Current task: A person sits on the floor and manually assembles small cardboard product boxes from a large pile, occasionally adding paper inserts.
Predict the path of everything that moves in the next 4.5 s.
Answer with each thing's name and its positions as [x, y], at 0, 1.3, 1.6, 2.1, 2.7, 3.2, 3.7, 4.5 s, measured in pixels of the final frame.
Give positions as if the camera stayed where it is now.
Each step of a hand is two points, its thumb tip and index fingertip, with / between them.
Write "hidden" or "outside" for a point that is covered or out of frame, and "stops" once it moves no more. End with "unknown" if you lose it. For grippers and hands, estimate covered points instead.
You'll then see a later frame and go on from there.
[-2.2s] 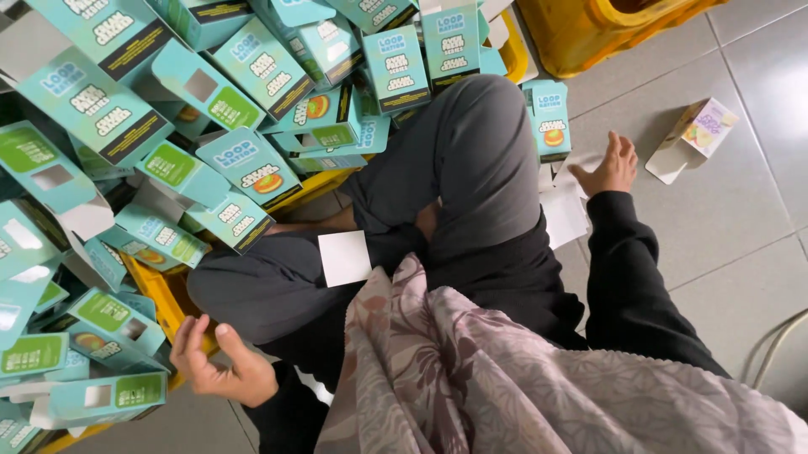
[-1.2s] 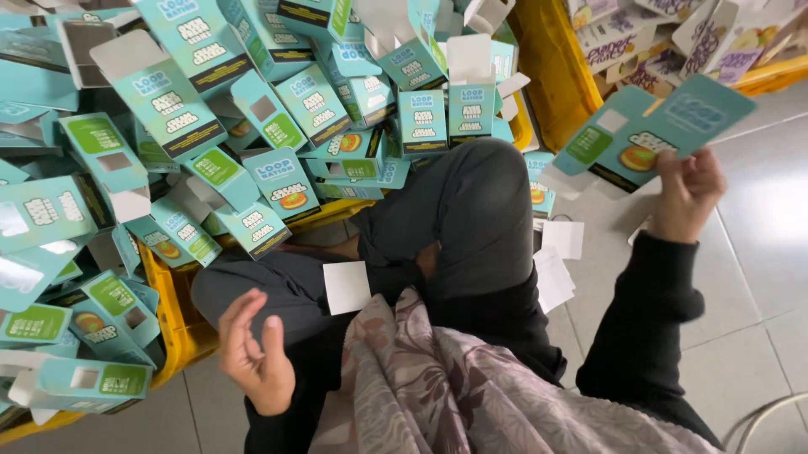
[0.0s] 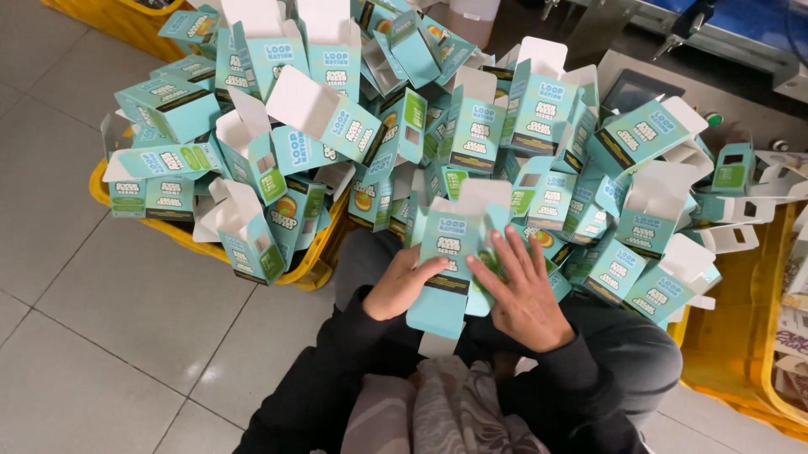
teal cardboard product box: [457, 261] [454, 293] [456, 294] [449, 300] [435, 285] [370, 248] [310, 250] [318, 243]
white square paper insert: hidden hidden hidden hidden hidden [438, 319] [379, 272] [368, 270]
left hand: [441, 265]/[458, 260] [488, 341]/[416, 244] [468, 334]/[417, 245] [459, 341]/[416, 246] [460, 325]/[406, 230] [352, 237]/[376, 238] [288, 246]/[330, 239] [293, 240]/[327, 238]
right hand: [507, 290]/[466, 254] [465, 278]/[478, 252] [478, 264]/[470, 253] [468, 271]/[452, 255] [461, 298]/[459, 225] [448, 317]/[455, 301] [393, 256]/[389, 256] [381, 280]/[375, 260]

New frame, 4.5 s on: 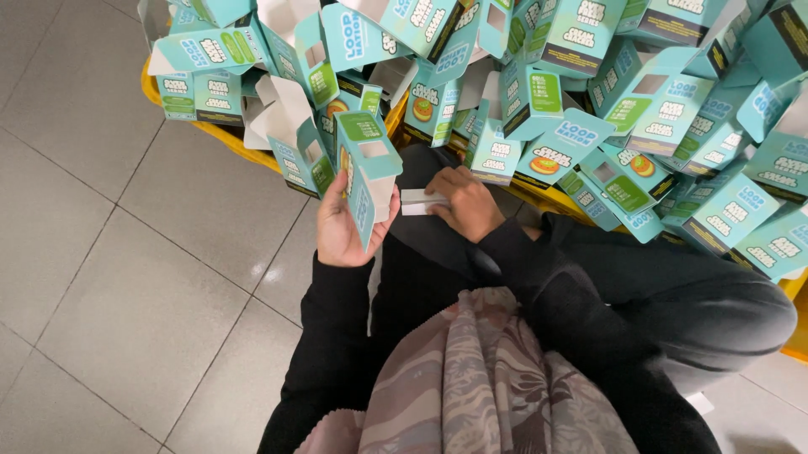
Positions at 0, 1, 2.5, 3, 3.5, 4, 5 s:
teal cardboard product box: [365, 170] [428, 174] [443, 172] [552, 234] [294, 72] outside outside
white square paper insert: [419, 202] [438, 188] hidden hidden hidden hidden hidden
left hand: [339, 166]/[375, 166] [400, 164]/[428, 168] [412, 159]/[443, 172] [535, 303]/[476, 226] [341, 126]/[254, 52] outside [463, 196]/[451, 161]
right hand: [432, 213]/[427, 191] [446, 190]/[436, 182] [501, 212]/[482, 176] [534, 269]/[592, 220] [583, 271]/[660, 221] [570, 281]/[608, 239] [789, 294]/[798, 317]

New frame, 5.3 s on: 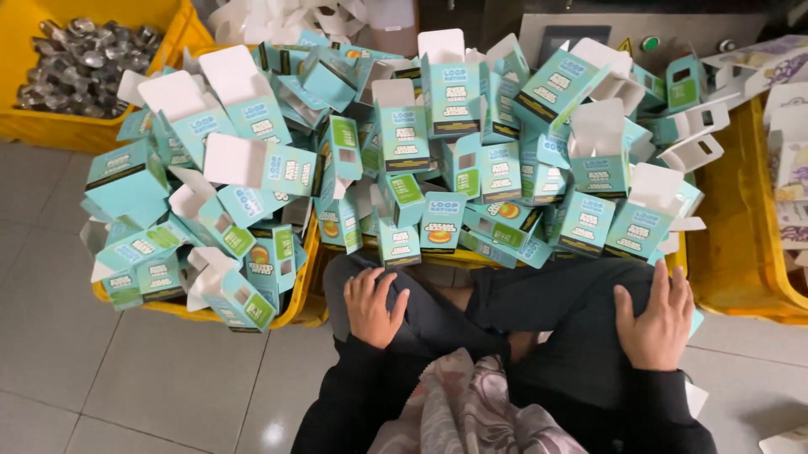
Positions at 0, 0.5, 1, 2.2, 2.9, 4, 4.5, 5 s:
teal cardboard product box: [694, 323] [694, 323] [694, 323] [694, 323] [702, 307] [442, 324] [396, 284] [407, 305]
left hand: [405, 291]/[394, 274] [409, 288]/[399, 273] [408, 287]/[397, 274] [410, 282]/[401, 272] [408, 284]/[401, 274] [476, 368]/[483, 282] [429, 281]/[413, 281] [432, 282]/[413, 246]
right hand: [621, 290]/[662, 262] [548, 329]/[591, 301] [518, 356]/[543, 322] [675, 400]/[736, 399] [683, 331]/[692, 329] [476, 304]/[480, 299] [477, 311]/[474, 302] [471, 294]/[442, 277]

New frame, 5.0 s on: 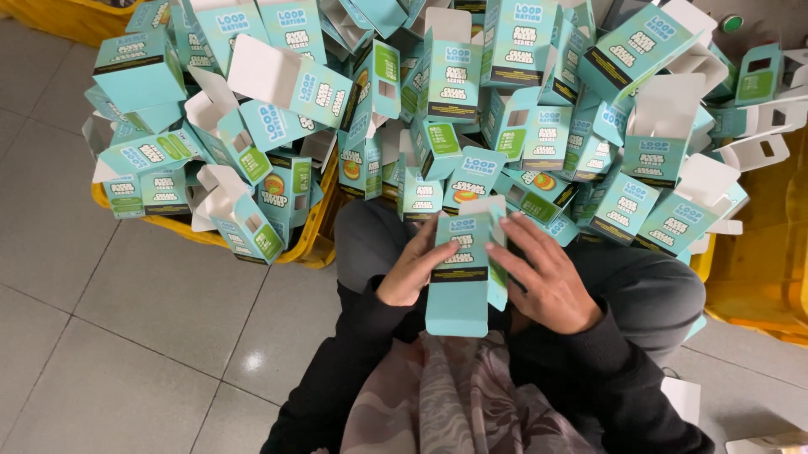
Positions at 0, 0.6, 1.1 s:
teal cardboard product box: [465, 265] [475, 273] [466, 284]
left hand: [469, 246]/[450, 205] [483, 294]/[465, 228] [491, 312]/[461, 245]
right hand: [506, 265]/[484, 242] [479, 279]/[497, 232] [472, 277]/[495, 267]

